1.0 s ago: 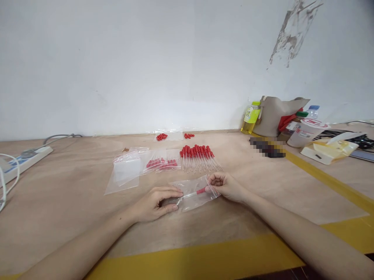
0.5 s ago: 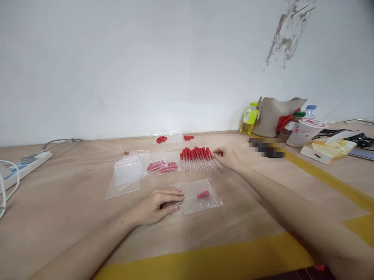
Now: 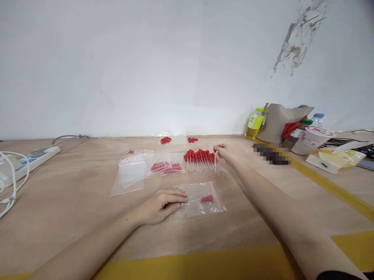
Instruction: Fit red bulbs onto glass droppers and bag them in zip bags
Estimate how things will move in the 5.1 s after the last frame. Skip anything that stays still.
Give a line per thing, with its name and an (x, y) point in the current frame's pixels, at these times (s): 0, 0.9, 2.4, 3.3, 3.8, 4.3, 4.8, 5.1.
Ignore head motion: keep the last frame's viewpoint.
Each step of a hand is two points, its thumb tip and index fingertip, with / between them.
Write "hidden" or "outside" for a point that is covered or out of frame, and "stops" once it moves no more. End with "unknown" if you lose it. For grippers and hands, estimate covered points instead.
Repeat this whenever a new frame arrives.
glass dropper with red bulb: (215, 158) (224, 177) (204, 199) stops
glass dropper with red bulb: hidden (219, 163) (216, 159) (232, 175) (227, 180) (217, 188) (206, 195) (204, 192)
left hand: (181, 206)/(191, 202) (180, 204)/(190, 200) (181, 206)/(191, 197) (181, 207)/(190, 197) (180, 205)/(190, 197) stops
right hand: (213, 146)/(215, 148) (229, 167)/(230, 169) (212, 152)/(212, 152) (238, 158)/(240, 164) (233, 166)/(235, 172) (222, 181)/(226, 182) (214, 193)/(212, 188) (217, 189)/(214, 183)

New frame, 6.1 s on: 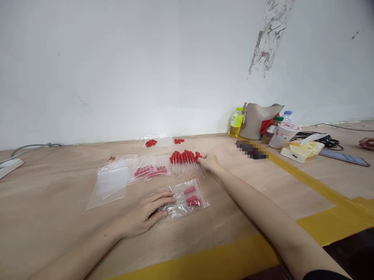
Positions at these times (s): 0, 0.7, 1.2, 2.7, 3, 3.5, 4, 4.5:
glass dropper with red bulb: (200, 161) (212, 173) (208, 178) (186, 192) (182, 188) stops
glass dropper with red bulb: hidden hidden hidden (203, 163) (203, 163) (201, 159) (211, 174) (205, 174)
right hand: (199, 160)/(202, 164) (207, 170)/(214, 163) (204, 178)/(212, 168) (199, 184)/(199, 182) (205, 160)/(205, 160) (198, 150)/(199, 154) (217, 159)/(221, 162) (212, 164)/(217, 168)

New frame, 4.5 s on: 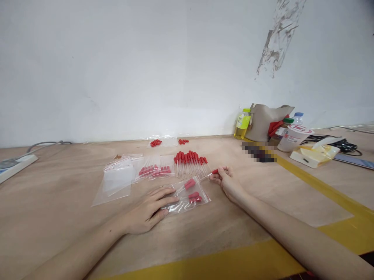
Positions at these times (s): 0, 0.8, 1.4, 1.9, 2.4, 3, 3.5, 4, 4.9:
clear zip bag: (186, 194) (186, 197) (187, 197) (192, 198) (181, 193) (157, 164) stops
clear zip bag: (112, 187) (112, 187) (112, 187) (112, 187) (112, 187) (112, 187) (121, 182) (122, 178) (188, 205)
glass dropper with red bulb: (210, 175) (197, 188) (188, 194) hidden hidden hidden hidden hidden hidden
left hand: (166, 210)/(179, 200) (167, 210)/(179, 198) (167, 211)/(179, 194) (168, 210)/(178, 190) (168, 191)/(178, 184) (158, 159)/(157, 156) (128, 175)/(114, 172) (113, 172)/(118, 170) (174, 220)/(185, 204)
right hand: (217, 166)/(222, 169) (201, 186)/(204, 185) (199, 184)/(202, 179) (200, 188)/(194, 190) (197, 196)/(189, 188) (204, 195)/(203, 193) (206, 195)/(205, 192) (206, 195)/(204, 192) (209, 164)/(213, 161)

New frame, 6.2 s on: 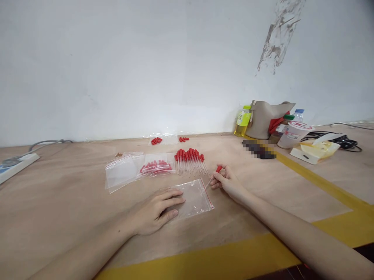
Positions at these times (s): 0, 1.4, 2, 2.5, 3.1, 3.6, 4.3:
glass dropper with red bulb: (214, 175) (197, 197) (196, 201) stops
glass dropper with red bulb: hidden (204, 161) (204, 161) (214, 160) (219, 175) (210, 182) (196, 198)
left hand: (175, 212)/(186, 201) (174, 208)/(185, 197) (172, 211)/(183, 202) (172, 211)/(182, 202) (171, 210)/(181, 201) (171, 210)/(180, 193) (171, 209)/(181, 197)
right hand: (213, 172)/(217, 166) (206, 196)/(204, 196) (200, 158)/(203, 157) (211, 153)/(212, 151) (221, 167)/(223, 164) (216, 175)/(217, 175) (207, 194)/(211, 198)

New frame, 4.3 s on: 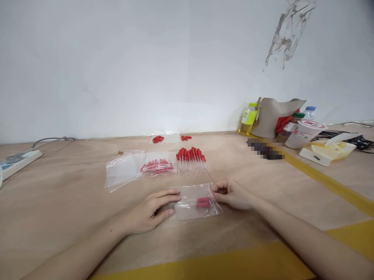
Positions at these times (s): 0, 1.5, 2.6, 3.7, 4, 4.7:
glass dropper with red bulb: (205, 162) (211, 158) (203, 191) (197, 196) stops
glass dropper with red bulb: hidden hidden (207, 160) (207, 160) (207, 160) (221, 170)
right hand: (210, 197)/(214, 201) (208, 158)/(209, 157) (212, 193)/(213, 185) (212, 161)/(213, 158) (203, 161)/(205, 158) (219, 167)/(225, 161)

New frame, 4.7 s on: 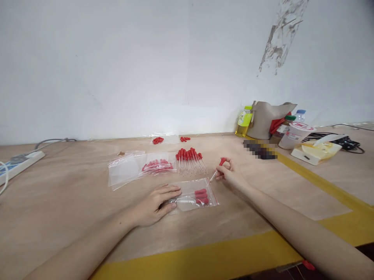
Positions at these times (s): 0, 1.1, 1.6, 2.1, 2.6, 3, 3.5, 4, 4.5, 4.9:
clear zip bag: (193, 194) (193, 194) (192, 192) (193, 193) (193, 194) (192, 193) (192, 193) (194, 194) (199, 187) (217, 151)
glass dropper with red bulb: (218, 169) (195, 186) (194, 188) (194, 188) (194, 188) (194, 188) hidden hidden hidden hidden
glass dropper with red bulb: hidden hidden (203, 160) (208, 157) (222, 167) (209, 174) (196, 184) (193, 186) hidden hidden
left hand: (175, 204)/(184, 193) (175, 204)/(183, 187) (175, 205)/(183, 192) (175, 205)/(183, 191) (175, 206)/(184, 192) (175, 205)/(183, 189) (176, 204)/(183, 187) (176, 206)/(184, 190) (167, 191)/(174, 180) (125, 169)/(114, 170)
right hand: (216, 166)/(222, 161) (205, 185)/(202, 184) (206, 159)/(209, 156) (207, 158)/(207, 157) (222, 163)/(228, 157) (213, 171)/(216, 169) (203, 183)/(201, 182) (203, 178)/(202, 178) (210, 170)/(207, 173) (224, 148)/(221, 148)

